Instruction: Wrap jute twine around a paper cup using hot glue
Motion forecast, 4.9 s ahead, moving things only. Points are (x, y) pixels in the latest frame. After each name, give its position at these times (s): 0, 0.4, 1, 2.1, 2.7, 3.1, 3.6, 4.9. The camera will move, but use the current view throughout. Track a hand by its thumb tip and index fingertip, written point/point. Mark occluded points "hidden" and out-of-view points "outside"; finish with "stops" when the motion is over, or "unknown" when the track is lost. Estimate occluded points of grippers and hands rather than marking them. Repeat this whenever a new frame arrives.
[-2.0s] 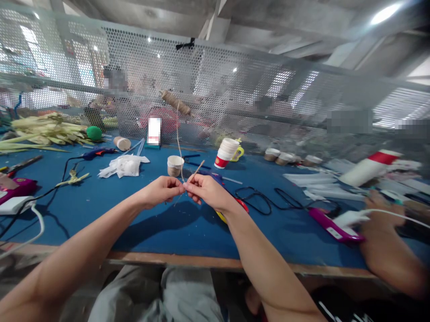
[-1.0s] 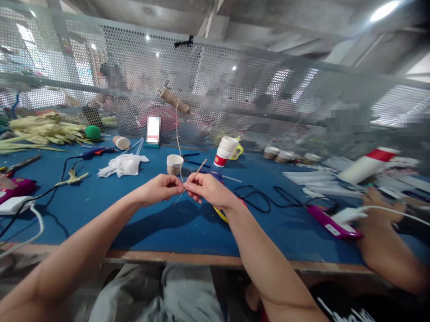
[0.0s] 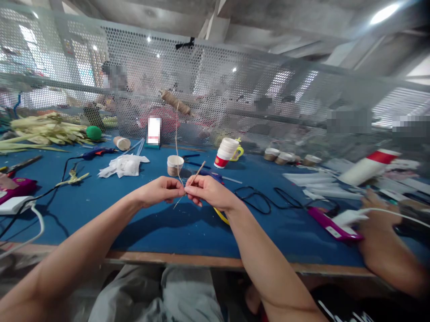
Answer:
thin twine-wrapped stick: (190, 183) (190, 182) (190, 180) (190, 183) (179, 164) (189, 176) stops
left hand: (188, 192)/(181, 197) (189, 191)/(181, 196) (188, 190)/(181, 194) (188, 195)/(182, 197) (180, 175)/(175, 181) (187, 190)/(181, 193) stops
right hand: (182, 189)/(187, 190) (181, 187)/(187, 188) (181, 185)/(187, 188) (183, 188)/(187, 191) (183, 178)/(180, 175) (183, 179)/(190, 187) (185, 179)/(188, 186) (182, 183)/(188, 188)

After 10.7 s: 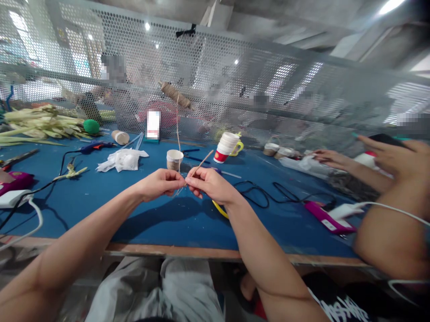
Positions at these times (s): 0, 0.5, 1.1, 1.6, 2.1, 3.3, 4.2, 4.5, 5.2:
thin twine-wrapped stick: (194, 173) (193, 172) (194, 173) (194, 173) (193, 172) (193, 168) (194, 169) (194, 170) (184, 146)
left hand: (188, 184)/(182, 188) (188, 183)/(181, 187) (190, 185)/(182, 190) (189, 188)/(180, 190) (187, 187)/(181, 189) (188, 185)/(181, 187) (188, 186)/(182, 189) (187, 189)/(183, 191) (182, 170)/(179, 175)
right hand: (182, 181)/(189, 181) (181, 178)/(188, 182) (183, 182)/(188, 183) (182, 182)/(187, 184) (182, 178)/(188, 181) (183, 177)/(187, 181) (182, 180)/(187, 183) (183, 182)/(188, 184) (183, 176)/(179, 163)

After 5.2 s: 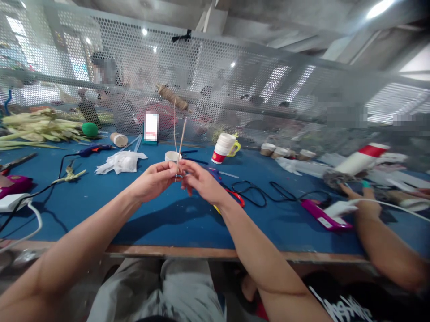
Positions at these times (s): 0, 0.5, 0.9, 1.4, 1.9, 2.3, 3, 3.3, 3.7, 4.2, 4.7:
thin twine-wrapped stick: (181, 148) (151, 146) (189, 157) (190, 166) stops
left hand: (179, 170)/(176, 175) (153, 145)/(151, 147) (184, 179)/(179, 181) (185, 182)/(180, 186) (187, 181)/(179, 187) (185, 183)/(179, 188) stops
right hand: (180, 177)/(177, 164) (181, 178)/(184, 186) (182, 170)/(189, 177) (183, 175)/(187, 182) stops

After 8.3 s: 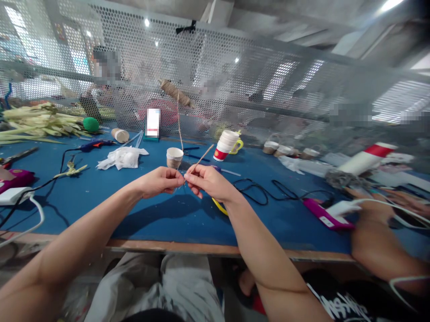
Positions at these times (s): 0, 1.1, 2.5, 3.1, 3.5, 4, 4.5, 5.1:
thin twine-wrapped stick: (195, 166) (198, 165) (180, 152) (172, 152) (171, 156) (161, 153) (153, 148) (157, 153)
left hand: (188, 182)/(180, 186) (188, 183)/(181, 187) (184, 170)/(180, 174) (183, 170)/(178, 173) (183, 172)/(177, 172) (182, 167)/(174, 168) (177, 160)/(169, 161) (177, 164)/(169, 164)
right hand: (183, 176)/(187, 179) (182, 178)/(186, 179) (184, 166)/(181, 176) (181, 173)/(183, 178) (180, 174)/(183, 179) (181, 172)/(183, 177) (203, 154)/(205, 160) (178, 171)/(183, 171)

